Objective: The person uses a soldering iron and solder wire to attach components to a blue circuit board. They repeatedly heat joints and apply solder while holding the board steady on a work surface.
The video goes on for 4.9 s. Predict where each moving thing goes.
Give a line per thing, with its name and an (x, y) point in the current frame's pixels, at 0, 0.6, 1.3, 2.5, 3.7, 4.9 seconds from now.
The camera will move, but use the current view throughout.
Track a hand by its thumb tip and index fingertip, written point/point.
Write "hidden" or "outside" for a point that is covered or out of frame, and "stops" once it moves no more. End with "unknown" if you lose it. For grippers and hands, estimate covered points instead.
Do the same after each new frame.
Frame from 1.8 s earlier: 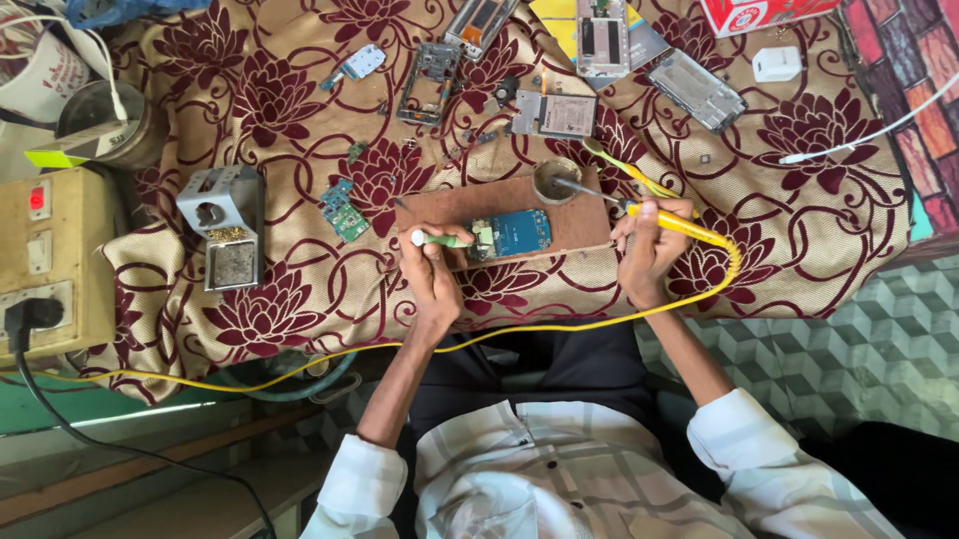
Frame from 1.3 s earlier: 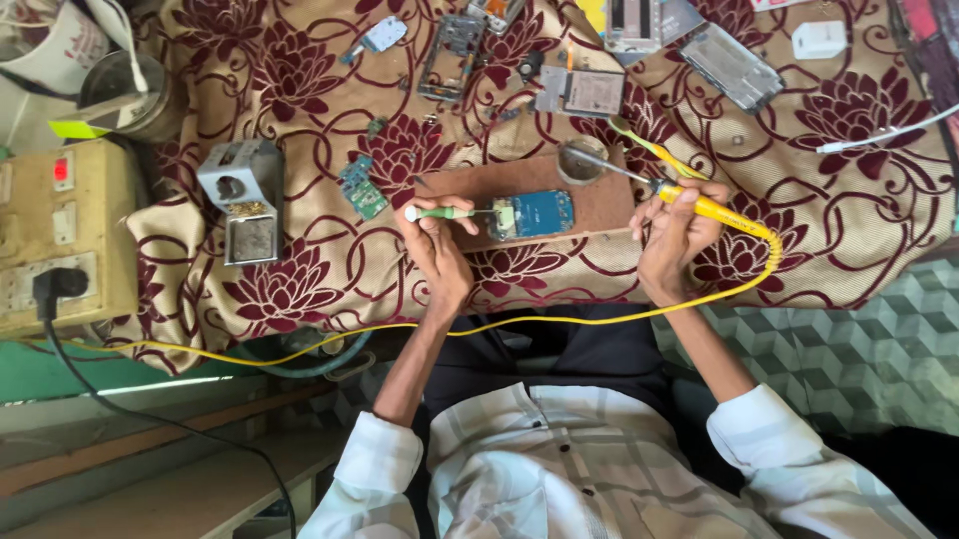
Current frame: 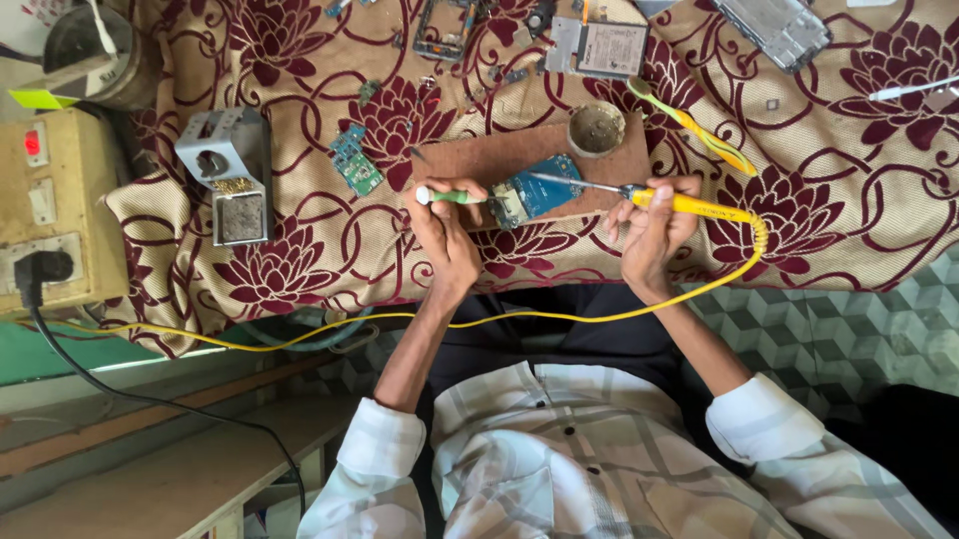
yellow soldering iron: (674, 202) (675, 202) (678, 201) (672, 196) (673, 192) (657, 179)
green screwdriver with white cap: (450, 196) (438, 196) (441, 190) (429, 182) (451, 181) (449, 173)
left hand: (433, 198)/(448, 187) (423, 201)/(438, 187) (430, 188)/(444, 181) (412, 181)/(428, 170) (440, 180)/(449, 171) (440, 186)/(441, 163)
right hand: (664, 190)/(651, 188) (672, 188)/(654, 186) (676, 187)/(658, 185) (666, 184)/(648, 181) (666, 181)/(646, 174) (647, 160)/(638, 174)

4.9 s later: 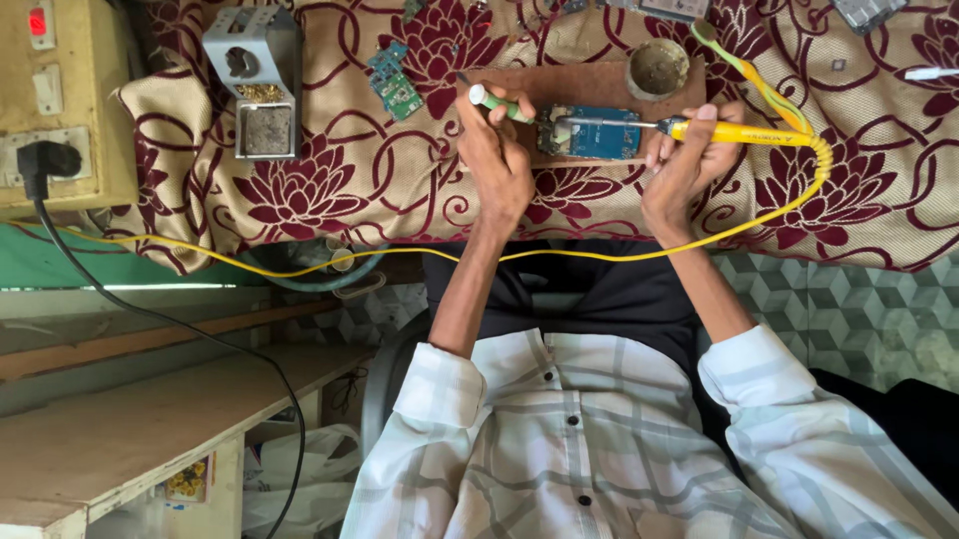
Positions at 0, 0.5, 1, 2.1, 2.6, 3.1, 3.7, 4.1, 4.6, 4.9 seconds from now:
yellow soldering iron: (715, 132) (696, 140) (678, 109) (649, 81) (646, 117) (662, 142) (672, 144) (667, 143) (649, 159) (647, 163)
green screwdriver with white cap: (502, 105) (497, 106) (501, 110) (508, 120) (511, 132) (507, 129) stops
left hand: (490, 120)/(496, 92) (487, 127)/(492, 95) (488, 125)/(499, 100) (499, 129)/(505, 116) (506, 132)/(512, 123) (500, 131)/(502, 126) (491, 126)/(497, 123) stops
right hand: (709, 109)/(693, 126) (681, 116)/(680, 127) (646, 82)/(654, 115) (614, 63)/(627, 100) (609, 96)/(628, 126) (621, 114)/(642, 142) (635, 116)/(647, 144) (632, 115)/(645, 143) (614, 130)/(630, 153) (610, 133)/(629, 156)

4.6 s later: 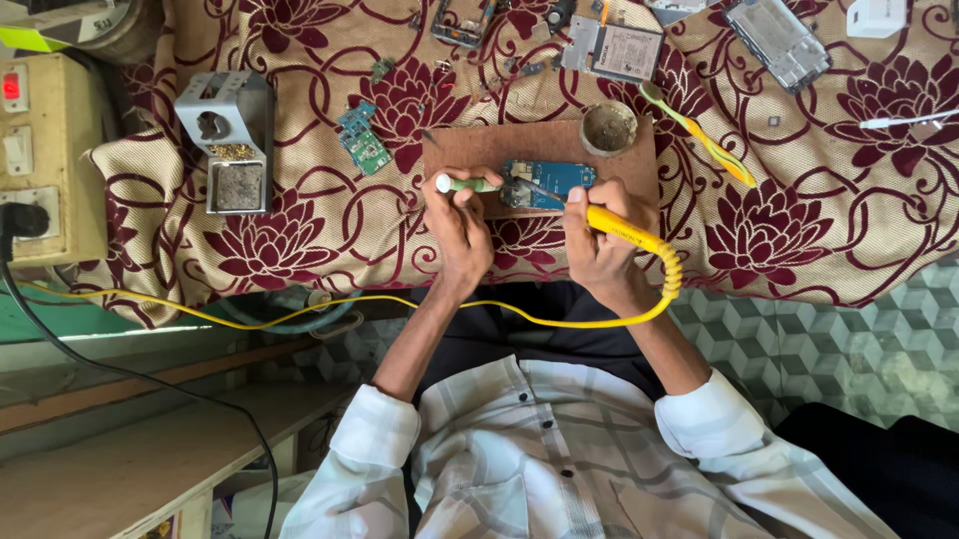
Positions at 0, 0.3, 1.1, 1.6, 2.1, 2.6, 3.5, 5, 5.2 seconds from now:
yellow soldering iron: (605, 220) (604, 223) (620, 210) (625, 202) (669, 209) (665, 209) (639, 203) (740, 157) (736, 155)
left hand: (461, 182)/(464, 175) (458, 184)/(464, 174) (462, 188)/(464, 181) (455, 190)/(464, 179) (456, 191)/(462, 178) (460, 198)/(465, 179) (462, 203)/(467, 181) (466, 194)/(471, 184) (467, 193)/(472, 184)
right hand: (571, 192)/(588, 213) (568, 194)/(587, 216) (586, 183)/(597, 203) (595, 180)/(600, 197) (661, 185)/(646, 195) (660, 186)/(641, 194) (613, 175)/(612, 194) (723, 128)/(722, 157) (728, 124)/(723, 155)

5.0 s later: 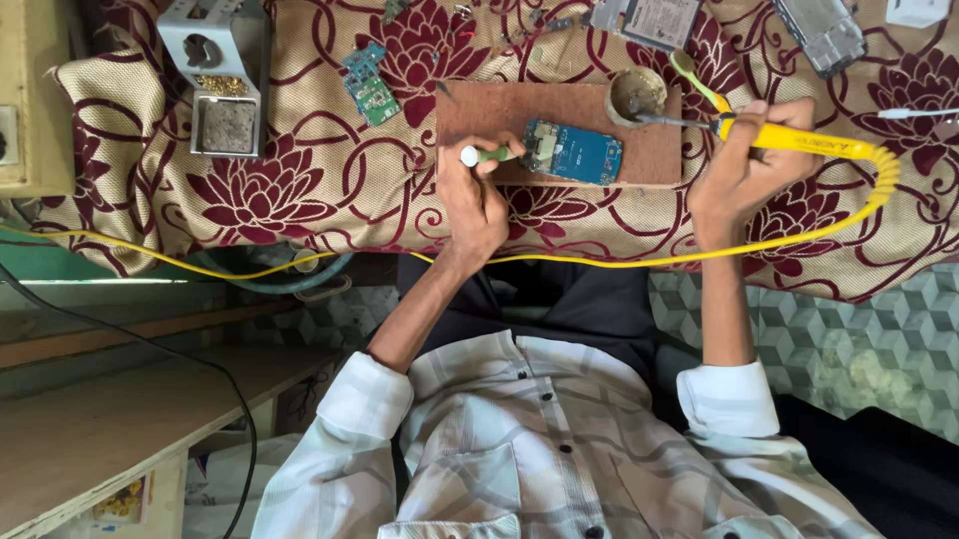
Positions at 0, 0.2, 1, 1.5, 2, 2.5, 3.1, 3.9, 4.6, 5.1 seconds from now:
yellow soldering iron: (770, 136) (767, 134) (718, 187) (713, 185) (712, 180) (719, 169) (712, 161) (715, 163) (711, 169) (701, 165)
green screwdriver with white cap: (490, 154) (489, 154) (486, 155) (487, 154) (485, 156) (482, 158) (479, 155) (483, 155) (499, 135) (476, 134)
left hand: (482, 155)/(490, 145) (483, 155)/(490, 145) (479, 149)/(486, 141) (481, 152)/(488, 145) (479, 151)/(483, 144) (481, 154)/(481, 148) (478, 152)/(480, 145) (481, 158)/(483, 143) (488, 136)/(498, 120) (471, 135)/(476, 124)
right hand: (756, 105)/(751, 135) (763, 101)/(753, 133) (710, 166)/(693, 169) (711, 170)/(684, 164) (715, 171)/(693, 165) (728, 160)/(690, 150) (720, 142)/(682, 155) (718, 140)/(684, 157) (711, 145)/(685, 159) (700, 141)/(677, 165)

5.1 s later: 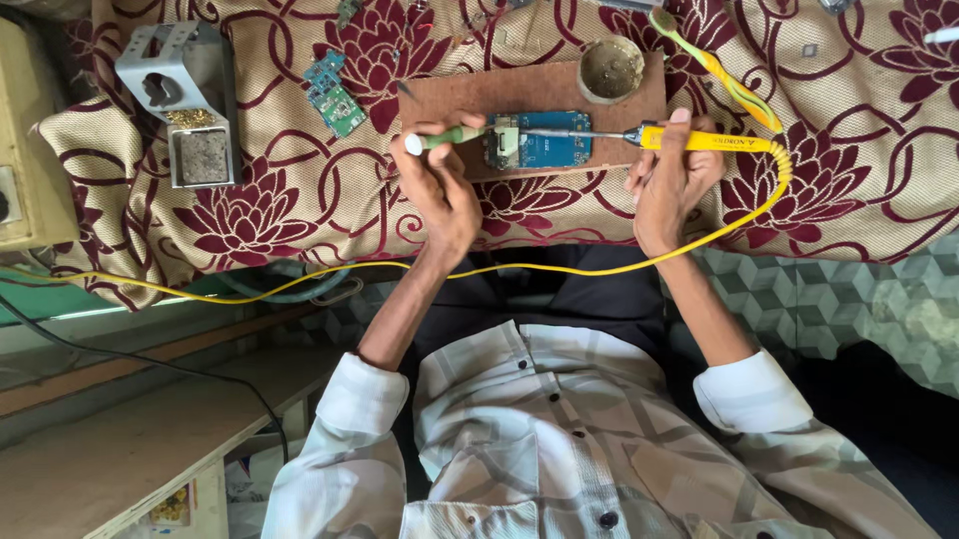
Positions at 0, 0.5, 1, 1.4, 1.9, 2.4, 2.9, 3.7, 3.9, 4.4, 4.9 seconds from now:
yellow soldering iron: (686, 141) (692, 138) (692, 140) (702, 143) (697, 139) (694, 141) (683, 137) (666, 117) (663, 108) (665, 49) (660, 27)
left hand: (437, 139)/(442, 128) (445, 140)/(446, 133) (446, 144)/(454, 128) (446, 148)/(454, 124) (424, 138)/(426, 128) (416, 140)/(421, 128) (425, 137)/(426, 123) (417, 138)/(421, 126) (423, 140)/(424, 124) (429, 142)/(429, 127) (423, 146)/(428, 131)
right hand: (682, 116)/(663, 144) (687, 113)/(666, 140) (690, 115)/(666, 137) (702, 118)/(673, 133) (700, 116)/(671, 127) (699, 119)/(667, 131) (677, 125)/(651, 124) (666, 93)/(639, 109) (664, 84)/(635, 105) (651, 25)/(634, 66) (656, 7)/(640, 48)

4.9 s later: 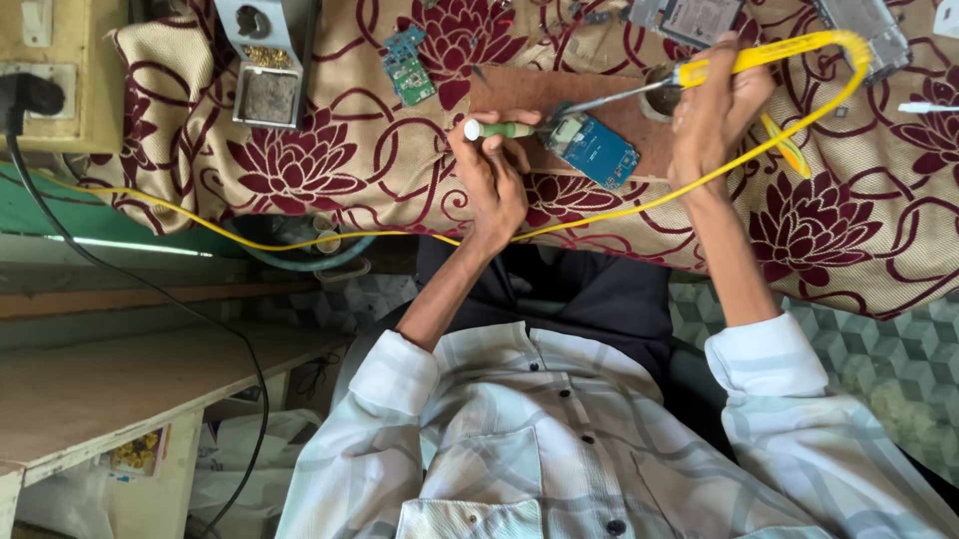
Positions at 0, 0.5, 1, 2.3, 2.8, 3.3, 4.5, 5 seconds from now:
yellow soldering iron: (727, 61) (749, 87) (730, 100) (746, 212) (701, 250) (725, 231) (745, 181) (739, 193)
green screwdriver with white cap: (499, 130) (514, 129) (539, 175) (526, 72) (541, 83) (554, 103) (556, 109) (542, 78)
blue phone circuit board: (590, 147) (590, 147) (590, 147) (590, 123) (588, 125) (581, 131) stops
left hand: (490, 131)/(496, 118) (506, 133)/(512, 117) (531, 177)/(540, 167) (511, 108)/(517, 66) (526, 84)/(543, 69) (542, 102)/(551, 92) (535, 132)/(553, 100) (526, 73)/(543, 61)
right hand: (727, 42)/(703, 78) (751, 61)/(717, 101) (727, 74)/(702, 111) (752, 184)/(724, 199) (704, 224)/(684, 228) (741, 208)/(708, 211) (745, 156)/(729, 177) (745, 169)/(723, 181)

